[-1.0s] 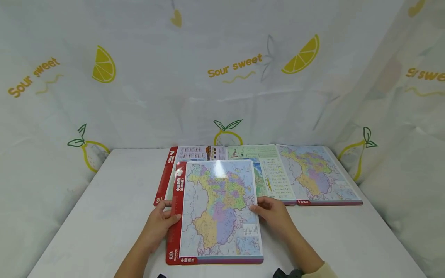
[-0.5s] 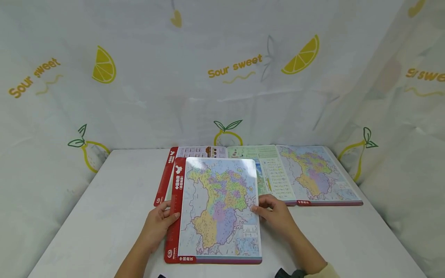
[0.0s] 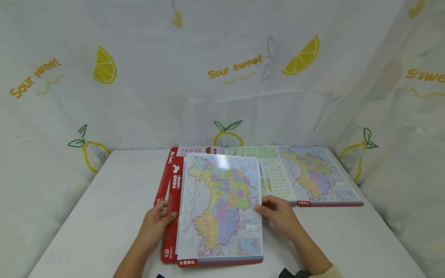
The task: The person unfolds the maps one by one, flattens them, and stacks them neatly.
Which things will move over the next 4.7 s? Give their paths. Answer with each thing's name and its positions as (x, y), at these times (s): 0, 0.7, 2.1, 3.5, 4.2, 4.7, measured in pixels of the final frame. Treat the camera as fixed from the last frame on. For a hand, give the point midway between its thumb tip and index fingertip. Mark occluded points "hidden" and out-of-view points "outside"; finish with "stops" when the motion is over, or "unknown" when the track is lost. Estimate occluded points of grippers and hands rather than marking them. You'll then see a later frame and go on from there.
tri-fold map of China: (216, 208) (220, 208) (250, 199) (261, 194) stops
left hand: (181, 207) (174, 205) (146, 199) (162, 190) (161, 194) (169, 201)
right hand: (261, 206) (282, 203) (348, 201) (371, 190) (370, 198) (356, 203)

